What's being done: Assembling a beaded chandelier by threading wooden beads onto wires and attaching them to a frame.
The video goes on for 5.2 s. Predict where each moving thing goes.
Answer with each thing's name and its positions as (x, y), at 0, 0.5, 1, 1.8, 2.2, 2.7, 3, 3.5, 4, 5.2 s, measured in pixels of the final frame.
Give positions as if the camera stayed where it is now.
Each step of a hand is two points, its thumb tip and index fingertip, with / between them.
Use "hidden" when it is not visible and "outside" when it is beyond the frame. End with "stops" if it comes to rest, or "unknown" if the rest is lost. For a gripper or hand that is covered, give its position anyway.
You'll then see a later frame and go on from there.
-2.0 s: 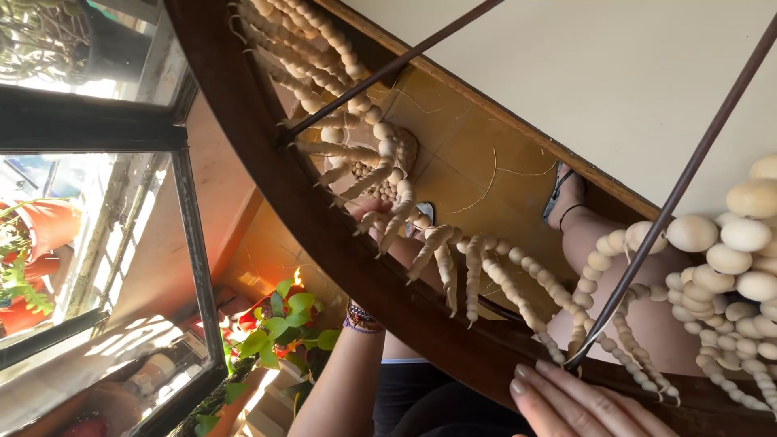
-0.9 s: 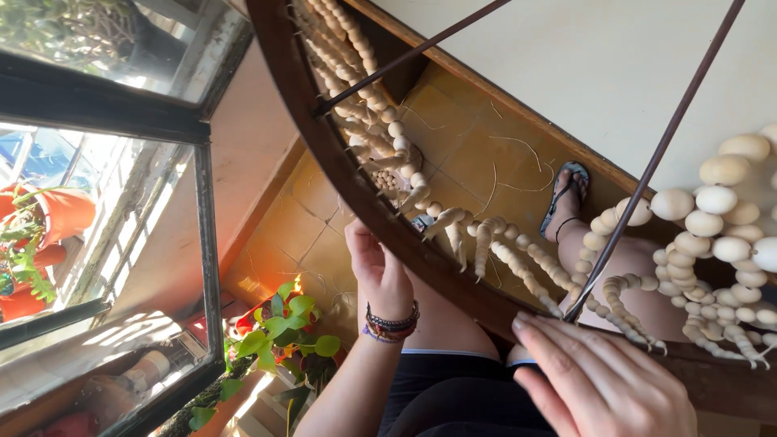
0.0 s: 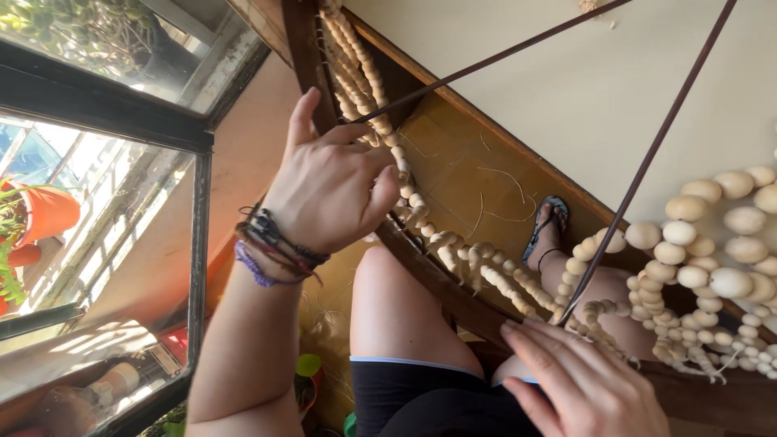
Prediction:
left hand: (388, 167)/(381, 180) (270, 252)/(303, 242) (270, 272)/(296, 268) (314, 266)/(334, 264) (326, 257)/(345, 256) (373, 266)/(392, 269) (428, 292)/(437, 286) (425, 298)/(432, 289) (428, 297)/(440, 284) (425, 292)/(445, 269)
right hand: (510, 370)/(507, 330) (429, 234)/(417, 205) (399, 173)/(400, 175) (415, 190)/(416, 187) (415, 193)/(415, 197) (453, 258)/(451, 247) (457, 284)/(457, 280) (468, 300)/(473, 300) (476, 303)/(487, 309) (467, 295)/(467, 290)

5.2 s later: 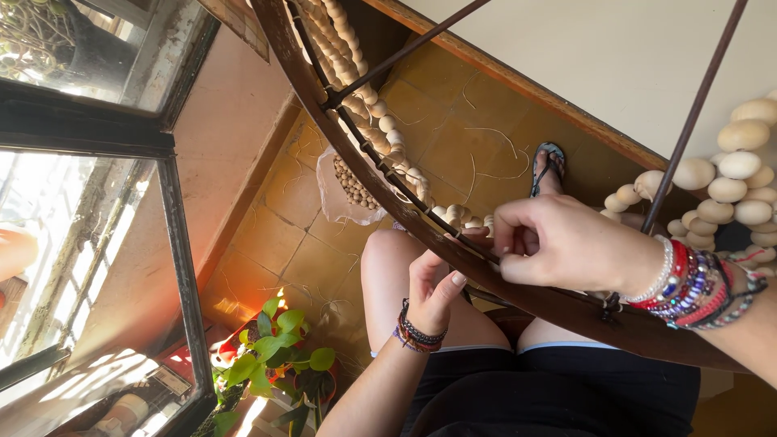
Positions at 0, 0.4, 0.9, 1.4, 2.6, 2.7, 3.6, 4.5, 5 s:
length of pale twine: hidden hidden hidden hidden outside outside outside (712, 270) (618, 343)
left hand: (463, 273)/(478, 243) (456, 275)/(478, 251) (356, 288)/(373, 265) outside outside outside outside (399, 223)/(445, 212) (422, 141)/(420, 161)
right hand: (508, 268)/(508, 262) (518, 274)/(521, 266) (620, 312)/(578, 260) outside outside outside outside (667, 241)/(648, 228) (458, 160)/(455, 179)

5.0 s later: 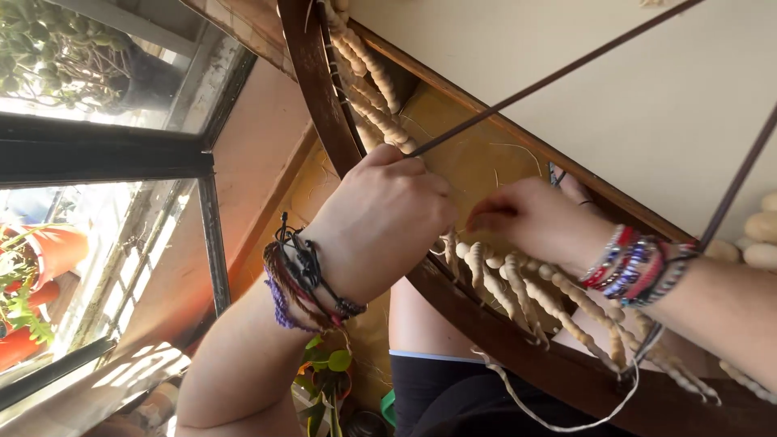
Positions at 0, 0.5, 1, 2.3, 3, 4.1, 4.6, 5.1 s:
length of pale twine: (607, 415) (611, 393) (569, 383) (533, 350) (535, 348) (540, 343) (539, 341) (525, 341)
left hand: (435, 214)/(433, 231) (449, 232)/(441, 254) (461, 231)/(447, 246) (428, 219)/(429, 237) (432, 225)/(425, 245) (461, 224)/(446, 221) (443, 235)/(441, 246) (414, 207)/(415, 241)
right hand: (470, 219)/(466, 234) (460, 259)/(466, 262) (468, 231)/(474, 243) (467, 252)/(460, 251) (467, 243)/(456, 242) (467, 251)/(458, 249) (457, 243)/(447, 248) (451, 244)/(449, 238)

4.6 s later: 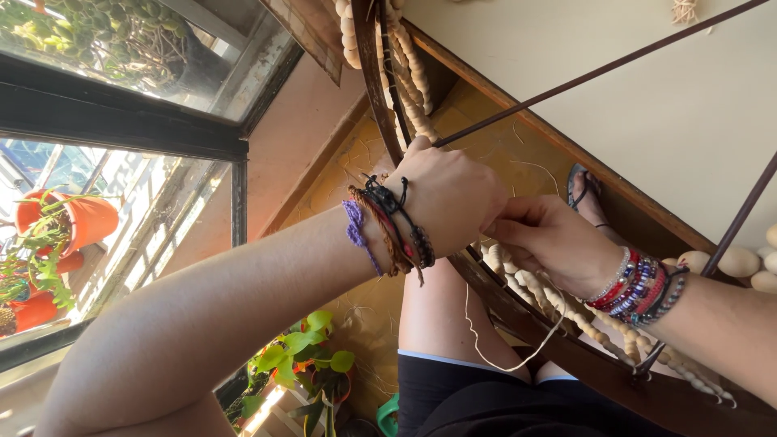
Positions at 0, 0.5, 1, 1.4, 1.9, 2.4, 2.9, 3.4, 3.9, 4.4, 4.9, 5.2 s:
length of pale twine: (559, 325) (545, 324) (562, 324) (553, 318) (549, 333) outside outside outside outside outside outside outside
left hand: (473, 217)/(469, 229) (448, 188)/(446, 220) (469, 216)/(456, 233) (478, 241)/(462, 239) (535, 226)/(534, 206) (711, 402)/(713, 368) outside outside outside outside outside outside
right hand: (483, 229)/(474, 233) (478, 231)/(476, 225) (485, 226)/(482, 227) (483, 224)/(477, 225) (526, 228)/(523, 228) outside outside outside outside outside outside outside

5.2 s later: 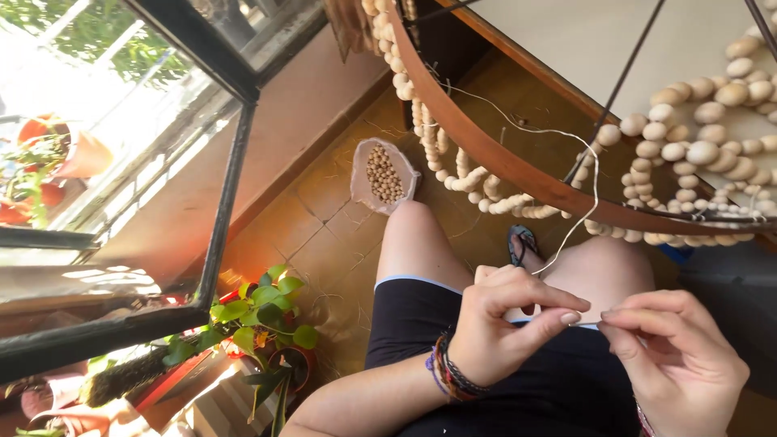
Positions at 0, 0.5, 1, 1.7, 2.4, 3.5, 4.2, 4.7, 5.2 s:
length of pale twine: (595, 170) (599, 166) (497, 148) (471, 161) (489, 191) (518, 188) (658, 164) outside outside
long metal needle: (590, 325) (619, 305) (676, 305) (674, 304) (688, 294) (754, 324) outside outside outside
strand of graduated wooden beads: (607, 135) (607, 135) (607, 135) (533, 297) (597, 225) (597, 225) hidden hidden hidden
left hand: (575, 313)/(582, 310) (588, 304)/(591, 299) (582, 249)/(585, 249) (529, 263)/(528, 260) (641, 297)/(644, 290) (698, 334)/(700, 324) outside outside outside
right hand: (603, 317)/(606, 315) (620, 324)/(622, 314) (667, 324)/(668, 318) (662, 321)/(664, 318) (673, 316)/(676, 310) (722, 344)/(725, 348) outside outside outside

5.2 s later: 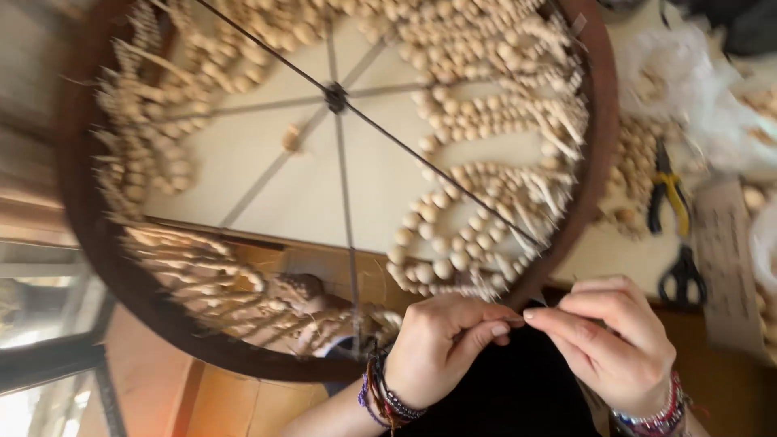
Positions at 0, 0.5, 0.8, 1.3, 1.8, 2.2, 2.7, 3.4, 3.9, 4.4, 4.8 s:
length of pale twine: (376, 328) (446, 338) (442, 320) (433, 284) (427, 255) (422, 245) (422, 247) (422, 256) (428, 279) (424, 295) (430, 292)
long metal needle: (566, 354) (616, 349) (610, 306) (592, 251) (562, 213) (560, 210) (568, 209) (573, 209) (597, 247) (591, 262) (592, 264)
few small wooden beads: hidden hidden hidden hidden hidden hidden hidden (632, 72) (627, 239) (620, 258) (633, 258)
left hand: (507, 323)/(518, 317) (586, 345)/(581, 340) (569, 311)/(573, 317) (559, 257)/(563, 268) (532, 218)/(535, 233) (529, 213)/(532, 229) (533, 216)/(539, 231) (541, 217)/(548, 232) (559, 256)/(567, 264) (554, 270)/(562, 281) (562, 271)/(567, 283)
right hand: (538, 311)/(532, 305) (650, 353)/(646, 345) (670, 315)/(674, 311) (652, 188)/(664, 160) (642, 65)/(622, 60) (645, 56)/(636, 63) (636, 66)/(628, 72) (638, 69)/(630, 67) (635, 237)/(615, 231) (631, 265)/(609, 237) (656, 254)/(650, 231)

